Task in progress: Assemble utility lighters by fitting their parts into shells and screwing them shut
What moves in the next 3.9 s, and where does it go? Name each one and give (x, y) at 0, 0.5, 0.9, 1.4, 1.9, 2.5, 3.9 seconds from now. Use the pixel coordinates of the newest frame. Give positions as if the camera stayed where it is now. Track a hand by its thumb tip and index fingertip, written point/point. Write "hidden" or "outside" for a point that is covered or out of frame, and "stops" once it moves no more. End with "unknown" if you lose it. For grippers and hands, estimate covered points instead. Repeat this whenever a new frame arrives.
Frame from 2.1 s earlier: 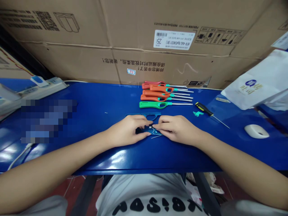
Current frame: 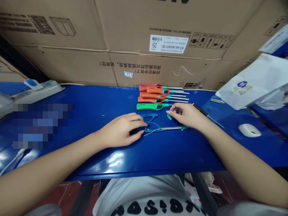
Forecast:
small teal plastic trigger: (169, 115) (167, 116) (168, 117) (156, 125) (151, 130) (150, 130) (150, 132)
open blue lighter shell with metal nozzle: (152, 129) (152, 129) (152, 128) (151, 128) (150, 132) (149, 133) (150, 134)
right hand: (168, 112)/(171, 114) (166, 111)/(170, 114) (168, 111)/(171, 113) (162, 127)/(163, 128) (157, 131)/(158, 133) (157, 132)/(158, 136) (157, 134)/(159, 135)

